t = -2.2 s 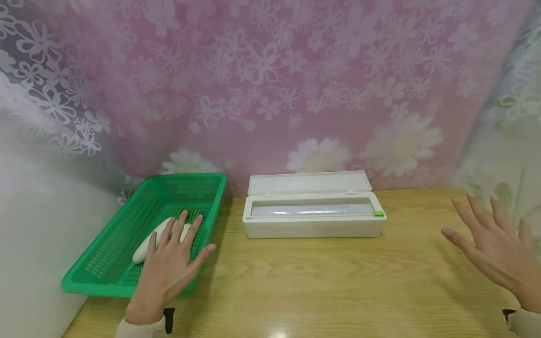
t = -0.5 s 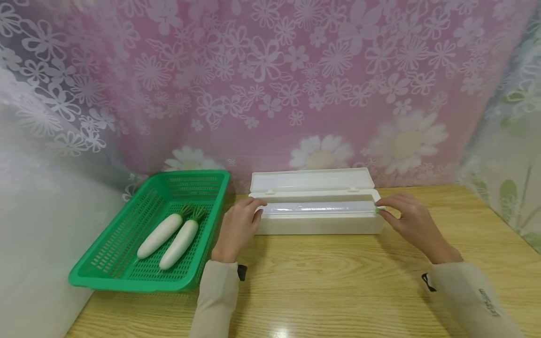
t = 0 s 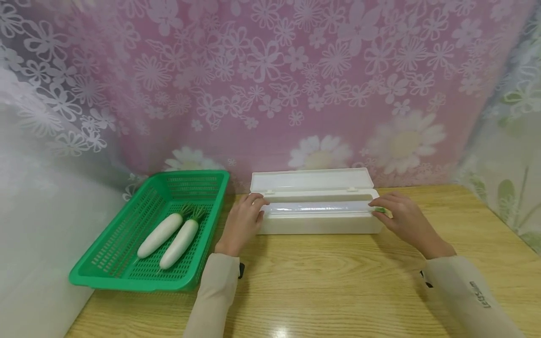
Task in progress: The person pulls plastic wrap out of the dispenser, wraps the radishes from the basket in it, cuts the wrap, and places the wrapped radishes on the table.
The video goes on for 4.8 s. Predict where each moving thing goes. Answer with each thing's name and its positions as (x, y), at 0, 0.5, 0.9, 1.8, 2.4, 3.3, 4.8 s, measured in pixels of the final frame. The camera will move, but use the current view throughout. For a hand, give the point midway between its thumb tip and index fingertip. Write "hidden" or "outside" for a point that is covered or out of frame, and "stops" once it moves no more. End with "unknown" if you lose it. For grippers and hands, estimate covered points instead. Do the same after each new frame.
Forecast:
clear plastic wrap sheet: hidden (314, 207) (316, 207) (314, 204) (314, 203) (316, 195) (314, 175)
left hand: (271, 207) (273, 205) (271, 205) (271, 198) (270, 195) (268, 179) (259, 144)
right hand: (372, 208) (372, 212) (371, 212) (369, 204) (369, 196) (373, 178) (382, 134)

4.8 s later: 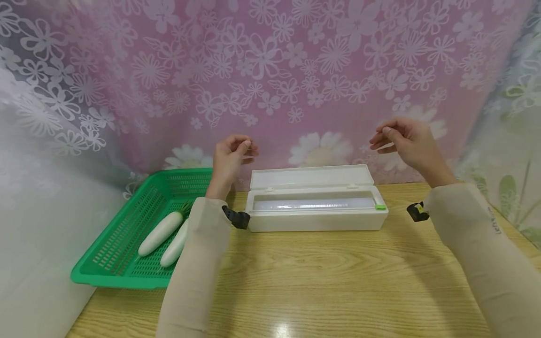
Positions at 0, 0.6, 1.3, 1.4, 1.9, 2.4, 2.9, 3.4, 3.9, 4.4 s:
clear plastic wrap sheet: (314, 173) (315, 161) (316, 158) (317, 160) (318, 176) (323, 196) (326, 233) (325, 258) (324, 270) (324, 271)
left hand: (258, 141) (253, 121) (250, 116) (249, 118) (247, 149) (247, 197) (251, 266) (262, 312) (268, 322) (273, 321)
right hand: (382, 130) (388, 107) (394, 101) (396, 103) (415, 135) (432, 177) (431, 250) (416, 299) (401, 314) (397, 315)

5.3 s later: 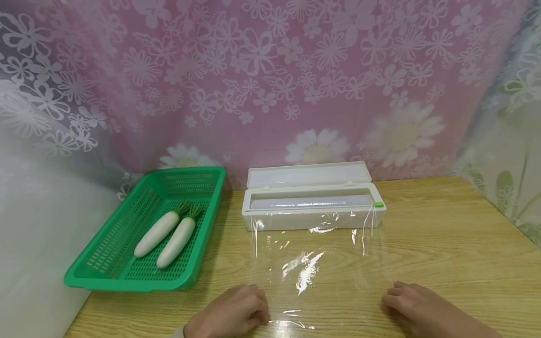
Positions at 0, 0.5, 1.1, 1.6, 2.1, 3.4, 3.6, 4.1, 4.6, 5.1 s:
left hand: (269, 321) (270, 314) (242, 269) (211, 223) (201, 206) (195, 218) (195, 220) (192, 226) (192, 228) (190, 223)
right hand: (395, 315) (387, 304) (384, 306) (384, 307) (384, 312) stops

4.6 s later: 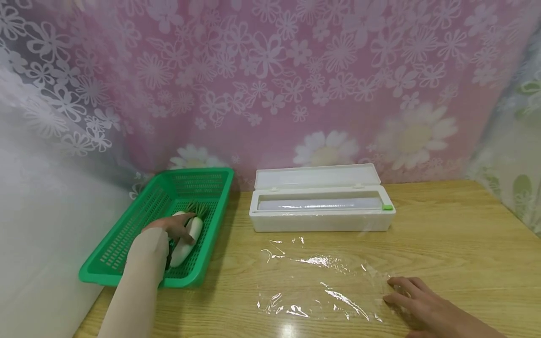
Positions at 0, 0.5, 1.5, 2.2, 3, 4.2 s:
white radish with green top: (187, 241) (187, 234) (195, 210) (218, 205) (244, 208) (279, 225)
left hand: (200, 228) (198, 222) (205, 199) (225, 194) (248, 199) (289, 220)

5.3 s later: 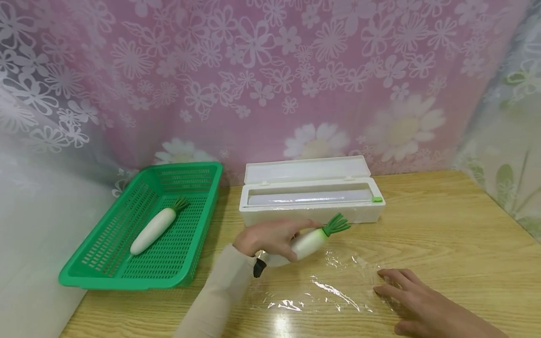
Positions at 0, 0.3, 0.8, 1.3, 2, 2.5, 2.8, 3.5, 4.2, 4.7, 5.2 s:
white radish with green top: (298, 247) (305, 253) (315, 265) (320, 277) (321, 280) (319, 270) (318, 265) stops
left hand: (316, 242) (324, 249) (333, 264) (337, 279) (332, 277) (329, 268) (327, 264) (326, 266) (284, 275) (264, 300) (262, 311)
right hand: (385, 308) (385, 308) (385, 309) (385, 309) (385, 310) (384, 309) (386, 309) (387, 303) (391, 304) (398, 311) (399, 313)

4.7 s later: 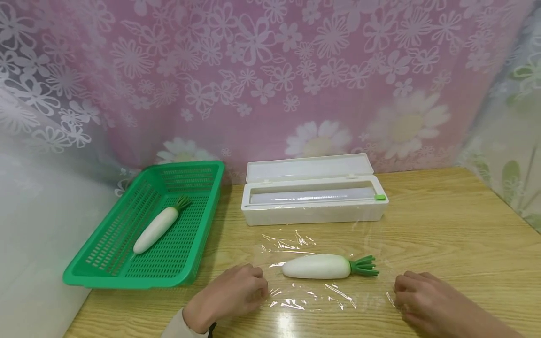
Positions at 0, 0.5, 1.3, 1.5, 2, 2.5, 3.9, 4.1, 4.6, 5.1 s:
clear plastic wrap sheet: (321, 268) (323, 268) (324, 262) (324, 258) (324, 255) (323, 254) stops
left hand: (266, 299) (264, 310) (262, 290) (261, 281) (264, 270) (264, 261) (262, 259) (267, 253) (287, 267) (287, 259)
right hand: (402, 311) (403, 312) (400, 286) (406, 278) (399, 263) (399, 259) (403, 257) (399, 254) (366, 264) (370, 260)

